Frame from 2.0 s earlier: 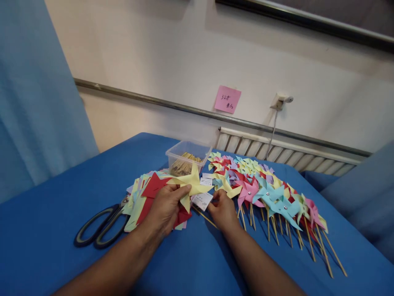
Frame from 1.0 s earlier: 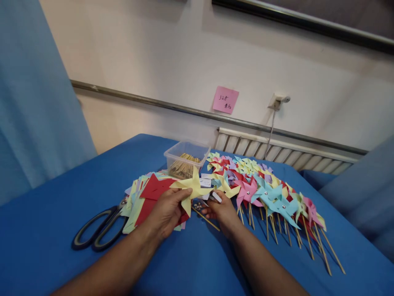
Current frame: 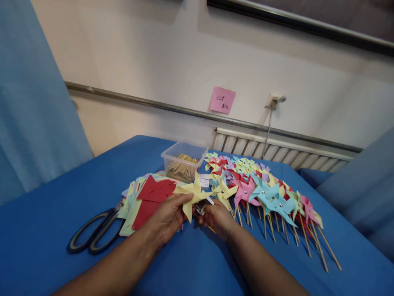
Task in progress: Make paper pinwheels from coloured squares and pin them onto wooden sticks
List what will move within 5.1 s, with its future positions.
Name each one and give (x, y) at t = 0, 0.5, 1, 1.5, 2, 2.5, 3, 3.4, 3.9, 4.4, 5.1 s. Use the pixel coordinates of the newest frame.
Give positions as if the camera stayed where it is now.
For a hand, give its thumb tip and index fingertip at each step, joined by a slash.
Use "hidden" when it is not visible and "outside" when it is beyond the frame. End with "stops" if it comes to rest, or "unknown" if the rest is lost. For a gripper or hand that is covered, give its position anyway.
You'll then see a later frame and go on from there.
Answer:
yellow paper pinwheel: (194, 195) (194, 196) (191, 192) (189, 191) (188, 189) (185, 187) (186, 186) (184, 186) (187, 188) (188, 189) (192, 191)
small white pin box: (205, 205) (206, 204) (204, 197) (194, 199) (197, 196) (209, 190) (208, 189) (202, 192) (205, 184) (202, 184) (207, 189)
left hand: (196, 195)/(200, 200) (197, 197)/(199, 201) (195, 195)/(196, 194) (192, 193)/(194, 190) (189, 191)/(191, 189) (187, 189)/(188, 185) (187, 188)/(188, 185) (186, 188)/(187, 183) (190, 190)/(191, 189) (190, 191)/(191, 193) (195, 194)/(196, 196)
right hand: (200, 210)/(194, 208) (204, 197)/(200, 206) (210, 197)/(206, 195) (205, 202)/(199, 192) (209, 197)/(203, 196) (217, 187)/(210, 187) (214, 190)/(206, 190) (212, 198)/(205, 186) (204, 190)/(202, 191) (206, 191)/(205, 190) (210, 208)/(206, 208)

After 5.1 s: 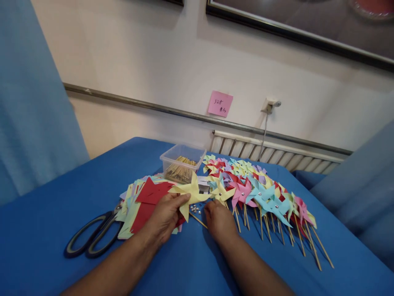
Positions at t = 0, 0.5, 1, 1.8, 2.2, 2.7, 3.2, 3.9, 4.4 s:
yellow paper pinwheel: (191, 193) (192, 193) (192, 195) (195, 196) (196, 197) (198, 197) (201, 199) stops
left hand: (194, 196)/(195, 198) (196, 195)/(195, 197) (196, 195)/(196, 195) (197, 197)/(196, 196) (197, 197)/(195, 198) (198, 201)/(196, 202) (203, 205)/(201, 208) stops
right hand: (208, 210)/(205, 210) (205, 214)/(203, 218) unknown

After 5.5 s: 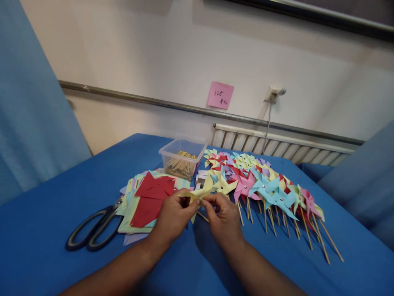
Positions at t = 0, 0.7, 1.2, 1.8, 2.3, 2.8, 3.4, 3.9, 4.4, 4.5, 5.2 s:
yellow paper pinwheel: (201, 192) (204, 193) (204, 195) (206, 194) (207, 192) (198, 201) (184, 183) (182, 182) (181, 182) (184, 185) (187, 190)
wooden stick: (203, 217) (203, 217) (203, 217) (203, 217) (203, 217) (203, 217) (203, 217) (193, 212) (210, 210) (207, 212) (197, 219)
left hand: (201, 200)/(197, 204) (200, 201)/(200, 200) (199, 203)/(200, 203) (203, 201)/(201, 200) (203, 199)/(198, 191) (202, 196)/(206, 196) (190, 184)/(188, 184) (187, 182)/(186, 181) (184, 182)/(181, 183) (188, 185)/(185, 188) unknown
right hand: (206, 203)/(203, 203) (202, 200)/(204, 192) (202, 200)/(201, 198) (203, 199)/(202, 195) (210, 198)/(208, 199) (209, 203)/(201, 201) (204, 206)/(201, 201) (203, 214)/(197, 213) (205, 194)/(204, 196) (203, 196)/(203, 202) (196, 201)/(195, 209)

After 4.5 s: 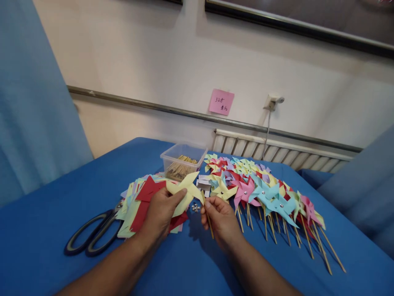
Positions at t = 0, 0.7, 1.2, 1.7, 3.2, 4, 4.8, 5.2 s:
yellow paper pinwheel: (185, 190) (188, 195) (191, 198) stops
wooden stick: (209, 217) (199, 224) (198, 224) (199, 222) (204, 213) (200, 224) stops
right hand: (205, 201)/(203, 207) (197, 206)/(196, 214) (195, 208)/(196, 216) (195, 208)/(197, 214) (200, 212)/(196, 214) (197, 208)/(198, 212) (197, 208)/(197, 214) (196, 209)/(199, 212)

